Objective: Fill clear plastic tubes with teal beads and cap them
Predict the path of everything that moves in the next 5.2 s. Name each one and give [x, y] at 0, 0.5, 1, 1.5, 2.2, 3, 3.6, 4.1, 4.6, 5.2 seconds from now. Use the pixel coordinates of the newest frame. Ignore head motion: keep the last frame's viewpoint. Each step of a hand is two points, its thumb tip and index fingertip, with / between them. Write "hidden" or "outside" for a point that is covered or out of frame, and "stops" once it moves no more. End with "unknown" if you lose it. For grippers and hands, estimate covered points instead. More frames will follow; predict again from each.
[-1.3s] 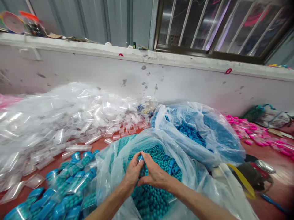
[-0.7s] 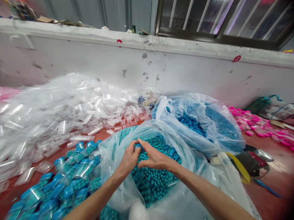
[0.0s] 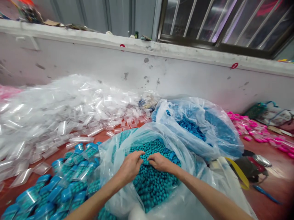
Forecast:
clear tube of teal beads: [147, 161] [145, 157] [142, 156] [141, 157] [141, 157] [143, 159] [143, 161] [142, 161] [143, 161] hidden
left hand: [140, 160]/[145, 154] [149, 151]/[146, 156] [147, 150]/[145, 151] [147, 153]/[146, 152] [146, 153]/[146, 150] [147, 154]/[146, 147] [147, 155]/[145, 152] [147, 156]/[145, 151] [148, 153]/[147, 151] [90, 163]/[93, 154]
right hand: [151, 162]/[150, 167] [147, 154]/[145, 152] [166, 156]/[165, 152] [162, 146]/[160, 148] [149, 152]/[145, 151] [151, 154]/[148, 153] [150, 158]/[146, 161] [150, 155]/[147, 144] [138, 170]/[141, 148] [143, 156]/[136, 157]

